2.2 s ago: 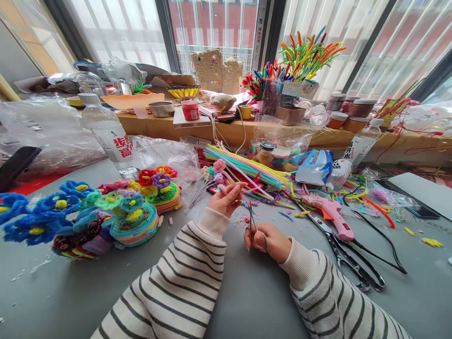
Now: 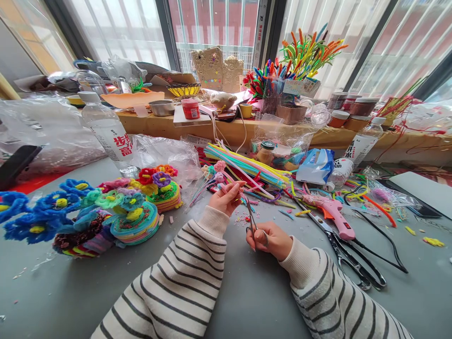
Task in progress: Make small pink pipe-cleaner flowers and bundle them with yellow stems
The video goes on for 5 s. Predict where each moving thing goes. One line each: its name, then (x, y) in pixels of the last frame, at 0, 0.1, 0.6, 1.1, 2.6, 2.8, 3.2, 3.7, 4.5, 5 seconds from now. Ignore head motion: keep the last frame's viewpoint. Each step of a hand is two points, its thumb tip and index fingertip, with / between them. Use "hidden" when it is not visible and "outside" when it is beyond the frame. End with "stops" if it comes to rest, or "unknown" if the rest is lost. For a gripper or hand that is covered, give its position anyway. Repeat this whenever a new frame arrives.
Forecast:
pink pipe-cleaner flower with stems: (227, 177) (227, 177) (228, 176) (229, 178) (236, 176) (236, 176) (241, 177) (227, 177) (228, 176) (224, 176)
left hand: (242, 185)/(243, 183) (242, 185)/(243, 183) (243, 186)/(245, 183) (245, 188)/(246, 185) (244, 187)/(243, 189) (245, 187)/(245, 190) (246, 189)/(247, 192) (239, 183)/(239, 185) stops
right hand: (254, 231)/(254, 250) (256, 233)/(253, 250) (259, 230)/(251, 251) (257, 233)/(251, 253) (255, 235)/(248, 253) (253, 240)/(250, 257) (250, 241)/(253, 259) (244, 235)/(256, 251) (256, 237)/(252, 254) (252, 234)/(253, 252)

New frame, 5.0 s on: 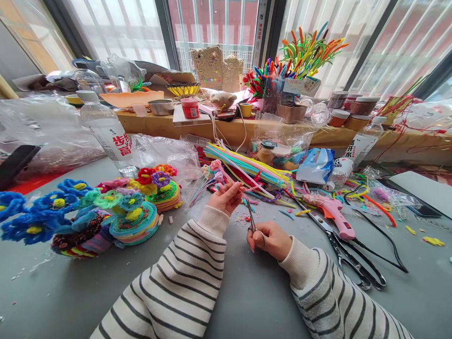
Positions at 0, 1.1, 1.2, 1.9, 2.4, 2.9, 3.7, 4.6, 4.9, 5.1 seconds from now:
small silver scissors: (252, 222) (253, 220) (253, 220) (255, 218) (259, 212) (282, 203) (281, 204) (290, 209) (297, 208) (287, 207)
pink pipe-cleaner flower with stems: (224, 176) (225, 175) (225, 175) (224, 177) (220, 183) (230, 192) (235, 192) (242, 198) (243, 199) (243, 186)
left hand: (240, 184)/(239, 185) (239, 184)/(239, 185) (240, 184)/(239, 185) (241, 185)/(240, 186) (238, 184)/(240, 184) (249, 192)/(249, 194) (250, 193)/(246, 195) (249, 204)/(249, 204) (248, 203)/(250, 202) (240, 192)/(240, 190)
right hand: (252, 234)/(253, 252) (253, 228)/(254, 248) (256, 229)/(253, 248) (258, 226)/(253, 245) (253, 220)/(260, 238) (266, 203)/(264, 210) (260, 208)/(260, 212) (263, 207)/(263, 210) (271, 202)/(270, 206) (267, 203)/(263, 205)

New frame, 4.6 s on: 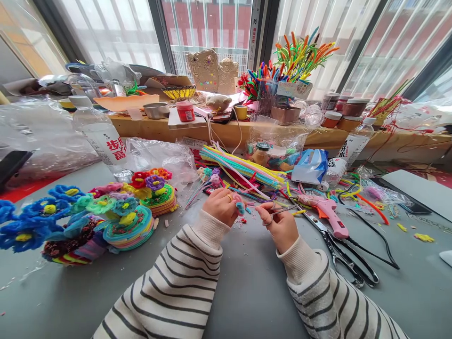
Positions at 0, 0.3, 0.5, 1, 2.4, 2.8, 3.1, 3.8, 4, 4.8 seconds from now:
small silver scissors: (284, 210) (290, 208) (281, 208) (264, 209) (254, 213) (254, 213) (253, 213) (257, 212) stops
pink pipe-cleaner flower with stems: (237, 201) (238, 201) (238, 188) (237, 215) (240, 231) stops
left hand: (244, 206)/(244, 206) (243, 205)/(246, 204) (234, 194)/(235, 192) (247, 198)/(241, 199) (256, 213)/(250, 216) (255, 212)/(249, 214) (254, 212)/(249, 214) (256, 215)/(251, 220) (257, 216)/(251, 219) (257, 219)/(252, 220)
right hand: (257, 208)/(258, 212) (265, 204)/(264, 207) (262, 204)/(258, 207) (254, 209)/(243, 215) (253, 223)/(250, 244) (253, 223)/(252, 248) (250, 222)/(254, 247) (260, 221)/(249, 242) (256, 221)/(251, 241) (261, 218)/(251, 240)

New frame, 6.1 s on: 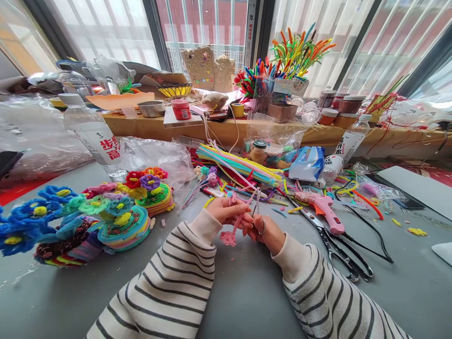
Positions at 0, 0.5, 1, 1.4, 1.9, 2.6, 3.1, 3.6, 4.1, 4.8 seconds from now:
pink pipe-cleaner flower with stems: (236, 226) (236, 227) (234, 231) (235, 233) (235, 233) (236, 236) (235, 238) (234, 234) (236, 235) (238, 239)
left hand: (250, 207)/(250, 211) (249, 207)/(249, 213) (251, 212)/(250, 218) (252, 213)/(250, 221) (253, 217)/(250, 223) (253, 218)/(243, 217) (253, 218)/(242, 220) (252, 216)/(242, 218) (253, 216)/(246, 221) (251, 216)/(251, 228)
right hand: (258, 215)/(244, 237) (260, 215)/(249, 235) (254, 217)/(250, 239) (257, 217)/(251, 239) (259, 223)/(252, 239) (247, 224)/(249, 245) (260, 223)/(251, 248) (251, 222)/(248, 244) (256, 216)/(255, 245) (255, 224)/(248, 243)

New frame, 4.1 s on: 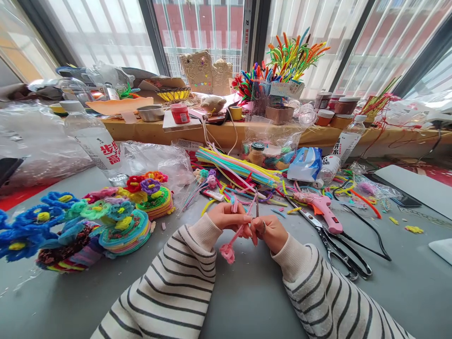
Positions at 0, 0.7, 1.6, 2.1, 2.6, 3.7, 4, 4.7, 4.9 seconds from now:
pink pipe-cleaner flower with stems: (236, 236) (238, 241) (242, 243) (243, 244) (243, 243) (236, 235) (236, 235) (239, 217) (233, 208)
left hand: (252, 217)/(245, 223) (250, 218)/(250, 230) (253, 221)/(249, 232) (254, 222)/(253, 235) (252, 222)/(252, 232) (253, 219)/(244, 226) (254, 219)/(243, 226) (243, 203)/(243, 208) (236, 196)/(239, 194)

